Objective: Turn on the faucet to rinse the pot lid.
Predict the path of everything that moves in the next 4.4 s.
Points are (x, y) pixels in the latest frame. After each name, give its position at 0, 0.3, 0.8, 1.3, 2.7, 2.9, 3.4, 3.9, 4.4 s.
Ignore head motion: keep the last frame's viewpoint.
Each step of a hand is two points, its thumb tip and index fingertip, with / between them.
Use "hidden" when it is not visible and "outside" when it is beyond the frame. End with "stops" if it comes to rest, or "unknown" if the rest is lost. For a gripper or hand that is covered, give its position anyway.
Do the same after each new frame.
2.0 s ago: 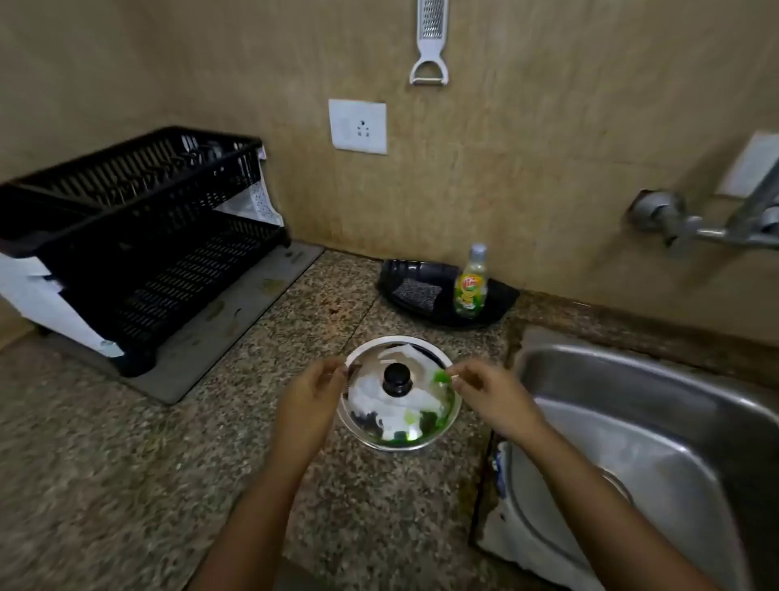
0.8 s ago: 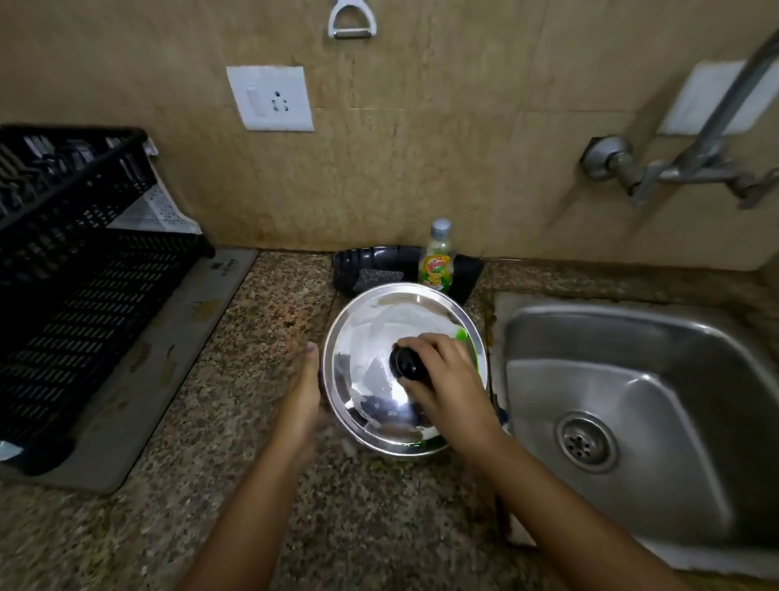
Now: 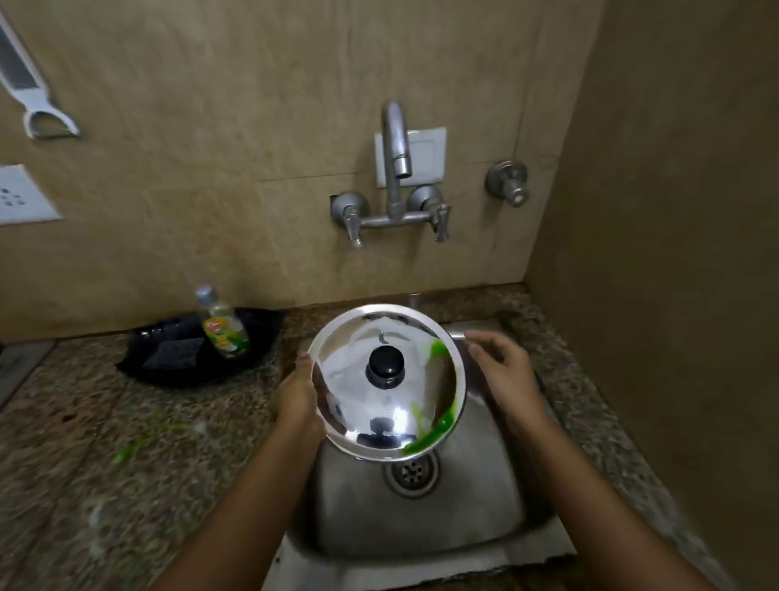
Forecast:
steel pot lid with black knob: (387, 383) (399, 346) (393, 323) (398, 334) (390, 338) (393, 338) (427, 349) (400, 333) (410, 344)
left hand: (311, 351)/(329, 360) (324, 315)/(344, 327) (320, 290)/(336, 303) (325, 302)/(343, 314) (318, 333)/(336, 339) (324, 332)/(342, 338) (357, 316)/(379, 320) (330, 311)/(349, 322) (346, 304)/(362, 317)
right hand: (469, 345)/(462, 339) (472, 282)/(467, 278) (435, 208)/(435, 231) (437, 231)/(443, 217) (373, 377)/(352, 356) (399, 375)/(376, 346) (372, 327)/(373, 299) (406, 372)/(382, 340) (426, 300)/(412, 283)

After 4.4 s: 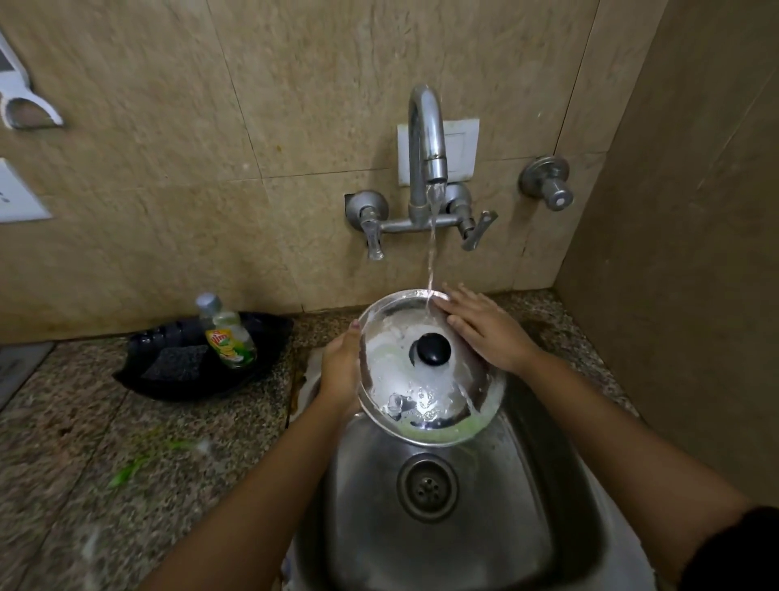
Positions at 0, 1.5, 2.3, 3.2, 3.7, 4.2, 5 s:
steel pot lid with black knob: (431, 367) (398, 369) (418, 363) (403, 380) (375, 418) (399, 430) (456, 392)
left hand: (360, 321)/(377, 334) (322, 357)/(341, 364) (344, 342)/(365, 358) (336, 336)/(349, 366) (311, 375)/(325, 392) (311, 403)/(354, 402) (383, 363)/(407, 375)
right hand: (449, 317)/(434, 296) (420, 415)/(397, 390) (459, 393)/(440, 365) (465, 381)/(441, 360) (405, 438)/(383, 424) (435, 407)/(434, 391) (404, 360)/(412, 324)

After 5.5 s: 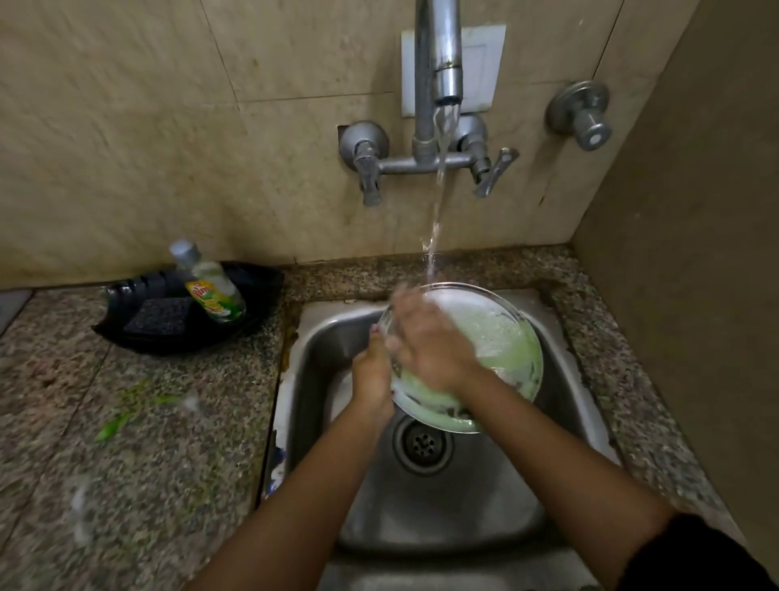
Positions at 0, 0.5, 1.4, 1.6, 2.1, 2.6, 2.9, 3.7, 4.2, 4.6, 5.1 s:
steel pot lid with black knob: (463, 357) (464, 358) (452, 369) (430, 354) (436, 351) (433, 363) (422, 348) (426, 333) (426, 353) (434, 328) (432, 337)
left hand: (380, 325)/(406, 336) (382, 323)/(407, 340) (375, 334)/(401, 350) (351, 327)/(378, 342) (353, 326)/(379, 340) (395, 327)/(393, 319) (390, 304)/(387, 302) (386, 297)/(387, 289) (407, 302)/(408, 293) (394, 270)/(395, 275) (405, 277)/(402, 282)
right hand: (396, 330)/(403, 289) (391, 349)/(392, 301) (421, 332)/(434, 286) (401, 395)/(382, 350) (387, 386)/(372, 341) (395, 270)/(407, 280) (424, 255)/(434, 276) (415, 240)/(444, 264) (393, 264)/(424, 283) (475, 147)/(477, 169) (476, 165)/(461, 186)

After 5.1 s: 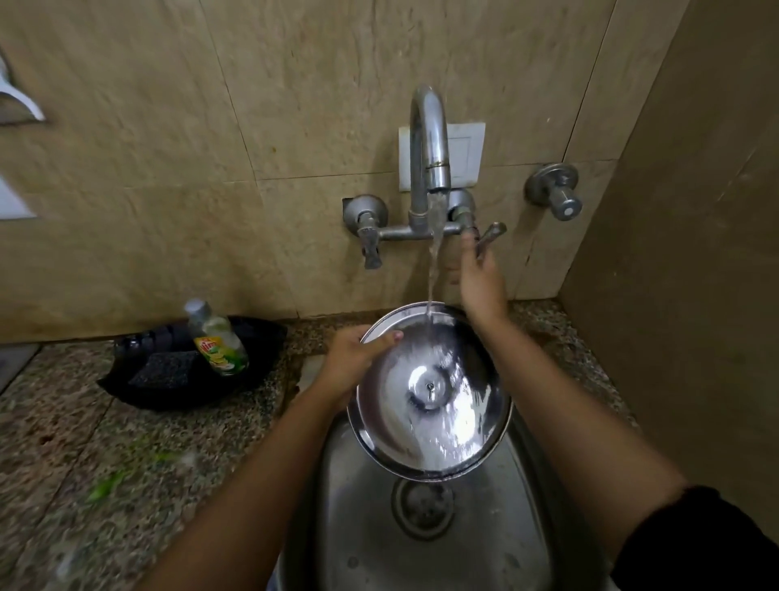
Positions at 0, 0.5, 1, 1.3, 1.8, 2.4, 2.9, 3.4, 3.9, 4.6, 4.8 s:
steel pot lid with black knob: (430, 391) (420, 383) (422, 404) (421, 405) (437, 410) (411, 411) (413, 372) (408, 383) (429, 399) (440, 423) (431, 424)
left hand: (403, 333)/(400, 337) (393, 342)/(391, 342) (408, 364)/(407, 356) (406, 361)/(409, 351) (414, 356)/(415, 351) (380, 355)/(385, 351) (342, 329)/(362, 348) (341, 334)/(358, 354) (360, 346)/(376, 377) (367, 372)/(389, 384) (374, 367)/(384, 388)
right hand: (465, 234)/(453, 250) (397, 308)/(418, 321) (379, 343)/(417, 342) (392, 327)/(417, 334) (432, 316)/(434, 335) (392, 321)/(413, 338) (401, 430)/(409, 373) (410, 426)/(421, 374) (385, 474)/(378, 417) (480, 358)/(475, 376) (469, 351)/(469, 374)

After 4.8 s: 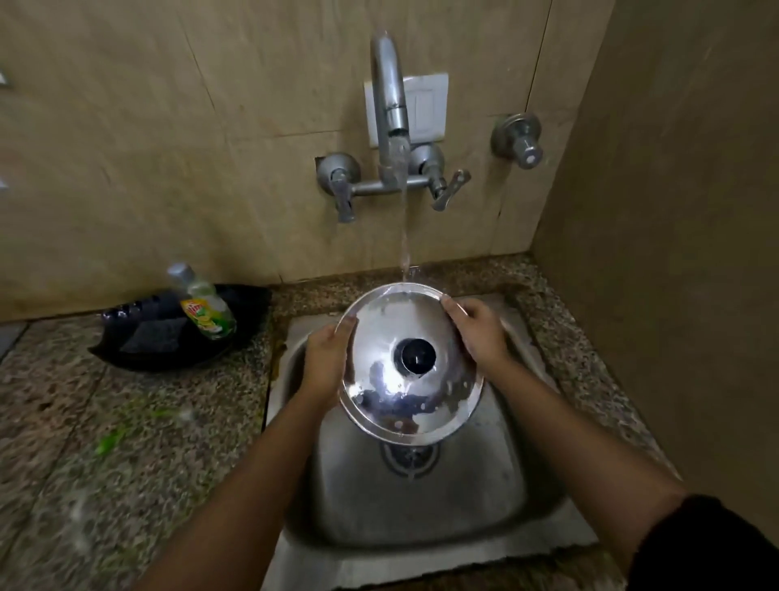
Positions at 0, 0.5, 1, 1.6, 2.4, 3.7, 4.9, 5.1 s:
steel pot lid with black knob: (409, 363) (400, 350) (405, 341) (404, 339) (404, 345) (408, 308) (405, 309) (399, 339)
left hand: (353, 314)/(363, 332) (356, 296)/(360, 317) (368, 289)/(371, 302) (365, 286)/(369, 303) (386, 300)/(384, 307) (345, 274)/(363, 295) (344, 271)/(358, 283) (368, 273)/(372, 286)
right hand: (441, 296)/(443, 318) (399, 272)/(405, 284) (386, 264)/(406, 280) (389, 260)/(416, 280) (377, 284)/(399, 287) (406, 359)/(394, 321) (409, 229)/(408, 235) (367, 262)/(377, 269)

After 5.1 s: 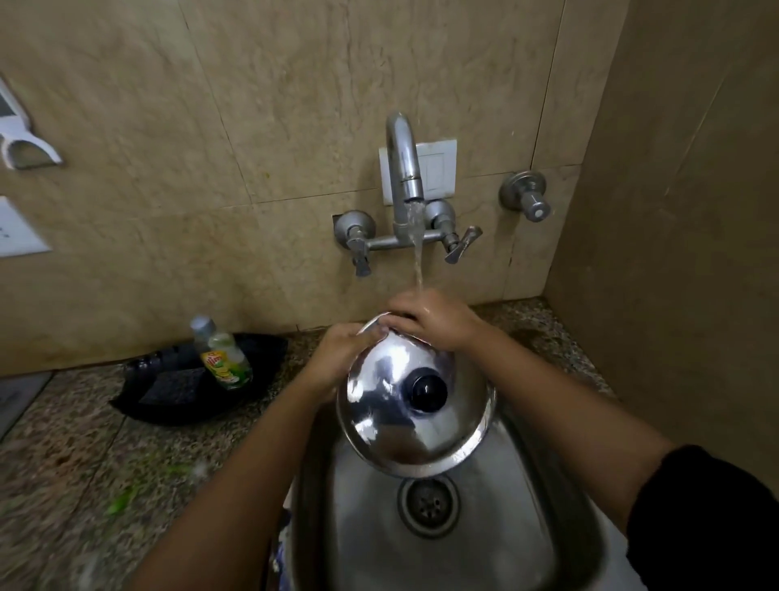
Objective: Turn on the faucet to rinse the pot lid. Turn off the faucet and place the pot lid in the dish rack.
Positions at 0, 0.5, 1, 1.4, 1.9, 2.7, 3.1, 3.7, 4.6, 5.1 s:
steel pot lid with black knob: (416, 394) (418, 370) (423, 363) (437, 367) (449, 376) (425, 383) (428, 376) (423, 349) (438, 373) (415, 378)
left hand: (385, 328)/(389, 340) (365, 320)/(374, 342) (361, 333)/(383, 351) (357, 337)/(396, 347) (365, 341)/(397, 350) (352, 346)/(384, 360) (352, 360)/(373, 369) (366, 326)/(372, 333) (382, 328)/(391, 340) (352, 333)/(358, 360)
right hand: (384, 317)/(394, 322) (438, 294)/(431, 292) (461, 362)/(449, 339) (457, 329)/(458, 306) (382, 385)/(372, 346) (444, 423)/(418, 406) (483, 339)/(464, 343) (485, 330)/(482, 331) (449, 238)/(462, 246) (452, 281)/(440, 302)

